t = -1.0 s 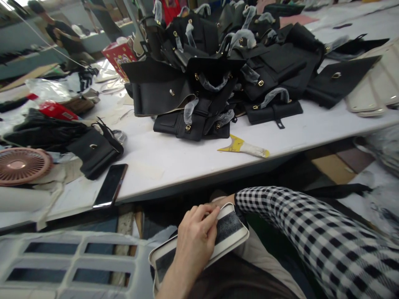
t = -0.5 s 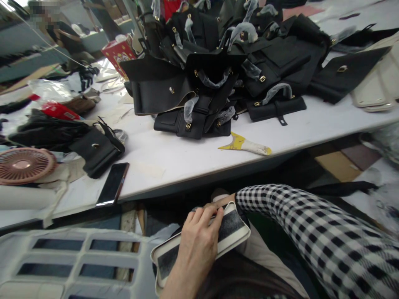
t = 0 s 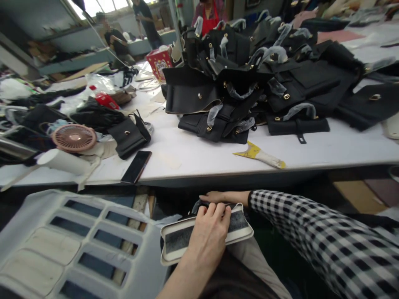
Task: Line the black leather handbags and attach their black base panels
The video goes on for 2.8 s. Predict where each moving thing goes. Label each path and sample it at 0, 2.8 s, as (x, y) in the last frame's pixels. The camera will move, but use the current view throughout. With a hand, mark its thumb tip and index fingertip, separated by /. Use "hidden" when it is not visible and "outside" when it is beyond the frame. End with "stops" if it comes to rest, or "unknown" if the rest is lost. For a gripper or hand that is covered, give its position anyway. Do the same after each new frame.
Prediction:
left hand: (223, 224)/(230, 208) (173, 214)/(176, 220)
right hand: (198, 192)/(200, 192) (168, 233)/(165, 228)

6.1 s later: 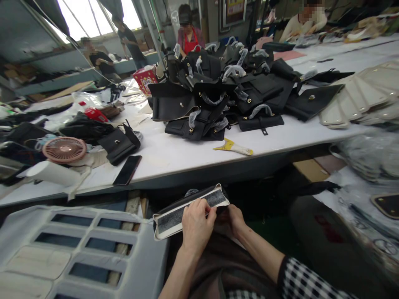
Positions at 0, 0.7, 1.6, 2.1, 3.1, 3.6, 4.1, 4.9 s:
black leather handbag with white-edged base panel: (190, 211) (188, 213) (185, 213) (183, 212) (179, 216) (183, 210) (188, 214) (190, 208)
left hand: (211, 208)/(209, 215) (209, 211)/(209, 216) (187, 224)/(187, 228) (172, 233)/(172, 233) unknown

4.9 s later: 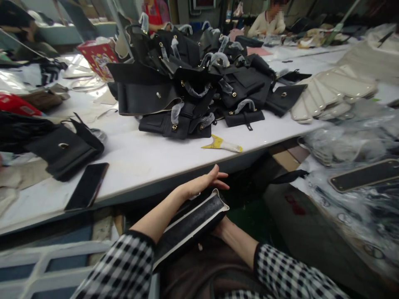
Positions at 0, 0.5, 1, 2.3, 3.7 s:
black leather handbag with white-edged base panel: (189, 226) (189, 225) (201, 210) (191, 227) (190, 222)
yellow forked tool with wrapped handle: (222, 145) (222, 145) (222, 145) (241, 224) (234, 227)
left hand: (217, 166)/(229, 179) (235, 179)/(234, 208) (237, 184)/(228, 212) (226, 212)/(234, 201) (227, 208)/(235, 195)

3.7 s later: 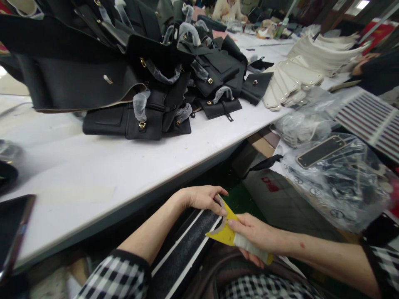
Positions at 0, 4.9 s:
black leather handbag with white-edged base panel: (186, 248) (187, 256)
yellow forked tool with wrapped handle: (236, 234) (211, 184)
left hand: (228, 219)/(229, 197) (212, 211)/(191, 190)
right hand: (225, 222)/(229, 235) (210, 180)/(217, 181)

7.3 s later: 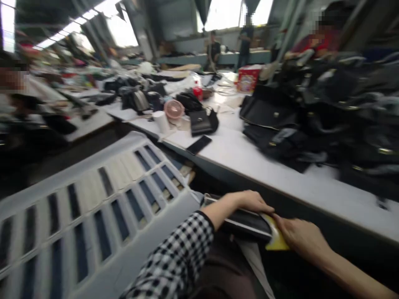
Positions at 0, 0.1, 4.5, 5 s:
right hand: (270, 216)/(271, 222) (279, 223)/(283, 236) unknown

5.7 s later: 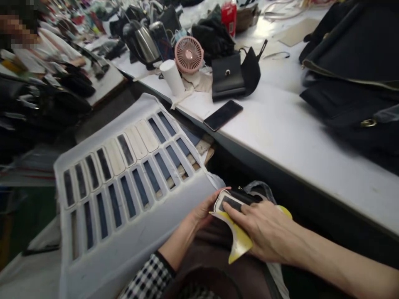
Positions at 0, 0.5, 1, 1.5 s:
black leather handbag with white-edged base panel: (240, 203) (244, 203) (244, 200) (262, 225)
yellow forked tool with wrapped handle: (244, 235) (242, 232) (241, 231) (272, 219)
right hand: (236, 236)/(223, 206) (236, 235)/(223, 203) (234, 238)/(223, 203) (258, 218)/(256, 209)

